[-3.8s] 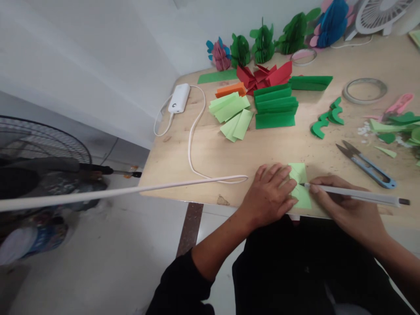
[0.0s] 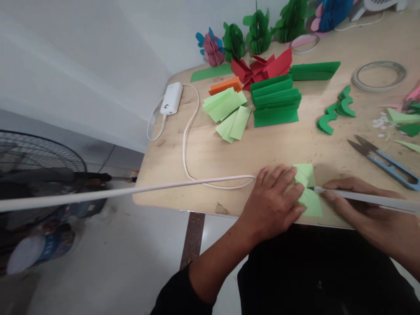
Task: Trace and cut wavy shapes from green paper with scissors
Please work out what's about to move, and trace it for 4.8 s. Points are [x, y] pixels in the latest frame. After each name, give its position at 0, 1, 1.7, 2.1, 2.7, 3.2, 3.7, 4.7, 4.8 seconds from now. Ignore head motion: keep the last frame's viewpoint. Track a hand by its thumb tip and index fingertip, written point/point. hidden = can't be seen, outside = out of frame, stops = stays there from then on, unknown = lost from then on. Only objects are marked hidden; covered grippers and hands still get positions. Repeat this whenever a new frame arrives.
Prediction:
white pen: [371, 199] [377, 209] [383, 225] [384, 235] [384, 248] [384, 256] [384, 263] [388, 262] [391, 251]
right hand: [324, 194]/[324, 192] [332, 199]/[332, 197] [335, 208]/[335, 204] [334, 211]/[335, 211] [334, 214]/[335, 218] [333, 218]/[333, 218] [333, 223]/[334, 224] [341, 228]/[339, 228] [345, 226]/[343, 224]

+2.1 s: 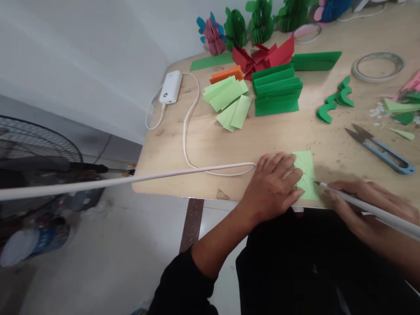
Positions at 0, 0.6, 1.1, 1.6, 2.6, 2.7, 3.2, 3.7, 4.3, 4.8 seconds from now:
white pen: [374, 211] [374, 222] [373, 230] [373, 235] [377, 233] [380, 223] [367, 221] [366, 222] [368, 221] [373, 219]
right hand: [330, 193]/[330, 192] [330, 196]/[331, 199] [328, 200]/[328, 199] [328, 205]/[329, 204] [335, 208]/[334, 207] [339, 205]/[337, 204] [321, 207]/[319, 205] [319, 206]/[316, 205] [320, 205]/[317, 203] [327, 204]/[324, 203]

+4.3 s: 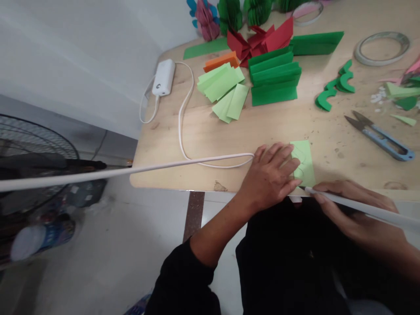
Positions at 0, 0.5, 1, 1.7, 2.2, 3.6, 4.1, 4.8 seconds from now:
white pen: [365, 208] [370, 206] [377, 203] [381, 197] [379, 201] [379, 199] stops
right hand: [317, 194]/[315, 192] [324, 193]/[322, 192] [329, 190]/[329, 189] [338, 184]/[337, 181] [331, 187]/[330, 184] [333, 188]/[332, 185] [331, 187]/[329, 186] [333, 185]/[335, 181]

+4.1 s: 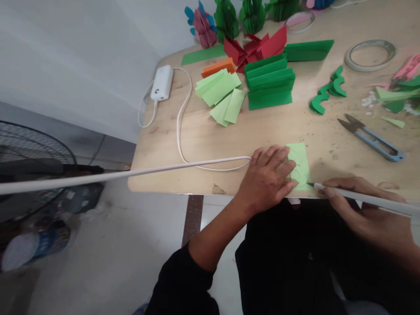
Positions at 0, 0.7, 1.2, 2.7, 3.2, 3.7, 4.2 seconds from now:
white pen: [371, 199] [370, 198] [347, 213] [334, 209] [344, 196] [343, 158] [339, 156]
right hand: [326, 188]/[325, 187] [328, 186]/[330, 181] [316, 189]/[304, 179] [310, 186]/[298, 178] [315, 180]/[303, 169] [303, 156]/[304, 155] [302, 155]/[302, 155]

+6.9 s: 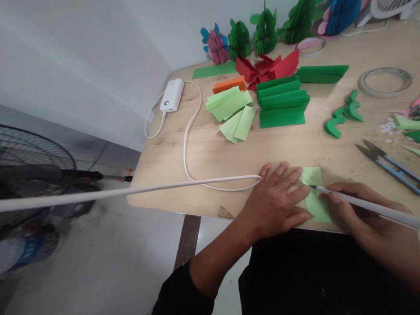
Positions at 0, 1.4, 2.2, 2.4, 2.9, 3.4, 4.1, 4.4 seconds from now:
white pen: [373, 207] [365, 226] [363, 197] [361, 195] [360, 195] [360, 195] [364, 195] [365, 195]
right hand: [327, 196]/[326, 194] [327, 202]/[316, 186] [332, 191]/[321, 187] [328, 189]/[324, 191] [324, 188]/[323, 191] [324, 190]/[323, 192] [329, 188]/[328, 191] [333, 188]/[331, 192]

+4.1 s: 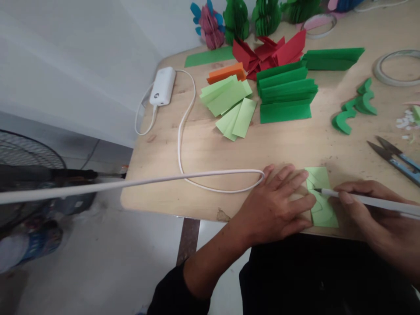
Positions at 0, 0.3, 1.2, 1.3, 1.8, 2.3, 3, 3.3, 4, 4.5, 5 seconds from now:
white pen: [379, 202] [380, 202] [379, 201] [379, 201] [379, 202] [380, 201] [379, 200] [379, 200] [375, 203] [390, 212] [382, 269]
right hand: [339, 193]/[337, 195] [343, 193]/[339, 195] [341, 192]/[337, 195] [340, 193]/[338, 195] [344, 192]/[340, 195] [343, 190]/[342, 194] [341, 189]/[339, 192] [342, 191]/[341, 194] [335, 193]/[334, 195] [353, 203]/[342, 194] [341, 224]/[328, 213]

